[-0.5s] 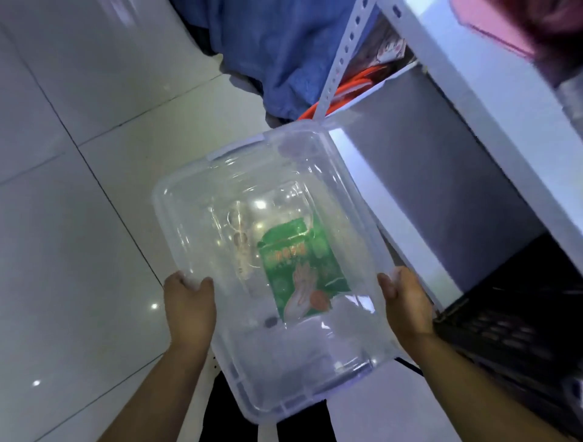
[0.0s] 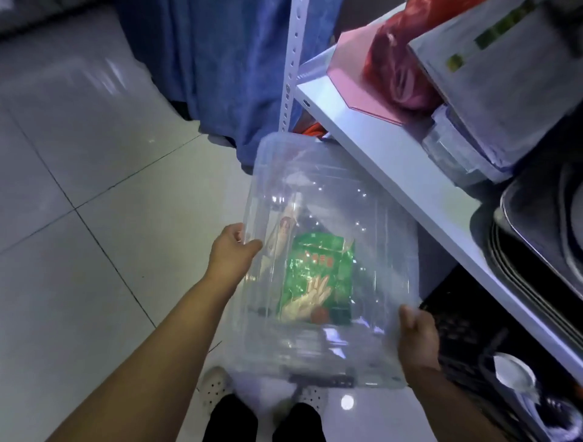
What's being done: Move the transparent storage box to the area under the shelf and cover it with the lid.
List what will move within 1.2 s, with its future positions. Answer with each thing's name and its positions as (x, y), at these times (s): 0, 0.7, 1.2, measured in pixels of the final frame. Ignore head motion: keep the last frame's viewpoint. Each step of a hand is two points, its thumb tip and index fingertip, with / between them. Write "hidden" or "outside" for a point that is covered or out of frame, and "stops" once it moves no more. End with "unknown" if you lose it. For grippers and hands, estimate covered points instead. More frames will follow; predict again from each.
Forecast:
transparent plastic storage box with lid: (323, 262) (331, 208) (336, 190)
left hand: (257, 242)/(249, 229) (298, 238)/(284, 230) (309, 196)/(296, 188)
right hand: (403, 307)/(403, 322) (381, 255)/(389, 259) (360, 253)/(367, 261)

